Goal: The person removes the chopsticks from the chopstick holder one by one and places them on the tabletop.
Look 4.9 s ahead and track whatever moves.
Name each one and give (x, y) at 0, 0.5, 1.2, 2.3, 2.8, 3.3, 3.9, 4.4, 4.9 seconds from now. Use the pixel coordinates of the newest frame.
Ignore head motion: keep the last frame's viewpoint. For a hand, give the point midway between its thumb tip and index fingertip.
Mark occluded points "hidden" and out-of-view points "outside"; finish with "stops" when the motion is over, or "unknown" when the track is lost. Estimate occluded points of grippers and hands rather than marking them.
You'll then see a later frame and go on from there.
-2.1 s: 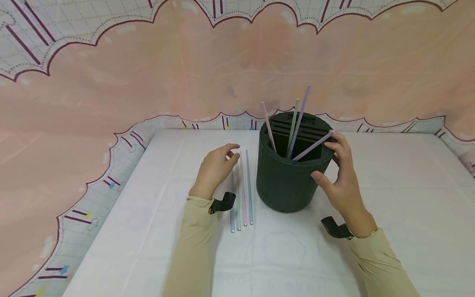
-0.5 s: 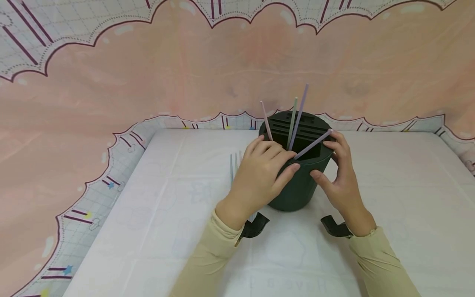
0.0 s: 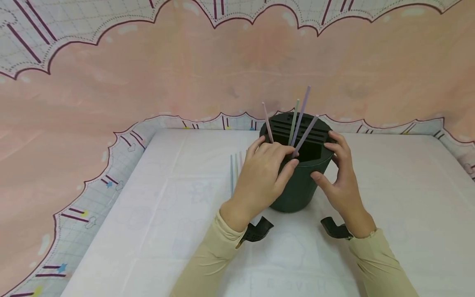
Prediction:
purple chopstick: (304, 138) (275, 136) (222, 126) (218, 119) (229, 142) (223, 161) (225, 178) (226, 188) (226, 189)
left hand: (290, 157) (278, 147) (238, 132) (222, 123) (224, 133) (218, 147) (218, 162) (220, 179) (222, 171)

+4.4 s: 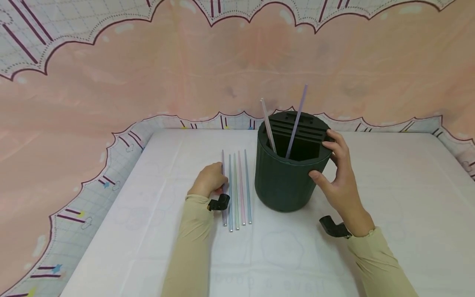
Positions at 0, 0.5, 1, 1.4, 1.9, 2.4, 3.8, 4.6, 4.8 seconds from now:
pink chopstick: (269, 130) (269, 130) (269, 130) (269, 130) (269, 130) (267, 136) (264, 140) (196, 127) (187, 127)
left hand: (219, 178) (221, 170) (235, 152) (250, 138) (261, 136) (267, 139) (263, 137) (188, 119) (178, 119)

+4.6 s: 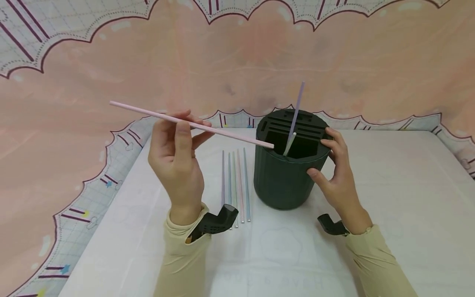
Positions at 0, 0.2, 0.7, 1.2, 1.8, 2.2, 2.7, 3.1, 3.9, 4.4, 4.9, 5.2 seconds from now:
pink chopstick: (192, 125) (183, 125) (191, 123) (217, 147) (209, 158) (211, 168) (214, 178) (215, 180) (214, 187) (210, 185) stops
left hand: (185, 117) (175, 117) (190, 114) (217, 123) (207, 134) (206, 142) (210, 151) (211, 159) (212, 163) (226, 138) (255, 141) (274, 151)

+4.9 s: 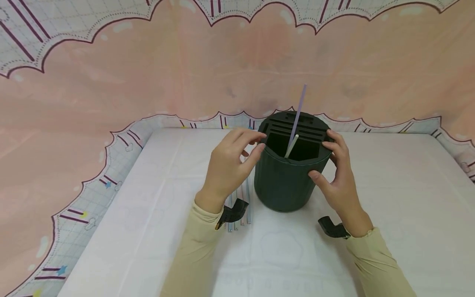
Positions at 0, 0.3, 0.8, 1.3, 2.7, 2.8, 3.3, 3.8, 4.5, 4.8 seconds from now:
green chopstick: (292, 146) (292, 146) (294, 146) (279, 142) (190, 126) (181, 126) (204, 124) (213, 139) (203, 163) (207, 172)
left hand: (258, 142) (278, 152) (285, 160) (278, 153) (193, 120) (185, 120) (206, 121) (212, 130) (203, 147) (205, 156)

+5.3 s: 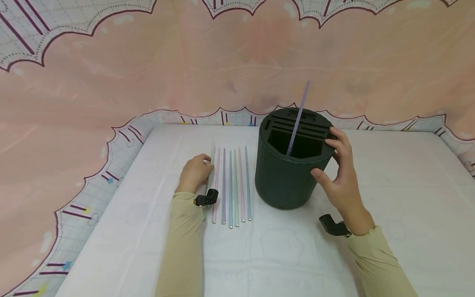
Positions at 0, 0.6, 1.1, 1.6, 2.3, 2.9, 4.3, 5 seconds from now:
purple chopstick: (298, 120) (298, 120) (298, 120) (298, 120) (298, 121) (306, 130) (211, 114) (196, 113)
left hand: (206, 163) (209, 158) (236, 135) (276, 133) (291, 135) (295, 141) (217, 116) (197, 112)

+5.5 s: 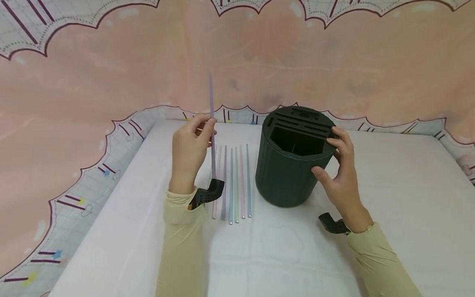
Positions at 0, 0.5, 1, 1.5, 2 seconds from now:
purple chopstick: (212, 130) (203, 153) (204, 172) (202, 180) (202, 180)
left hand: (209, 121) (199, 145) (199, 162) (195, 156) (206, 140)
right hand: (314, 152) (316, 153) (316, 153) (319, 153) (362, 146)

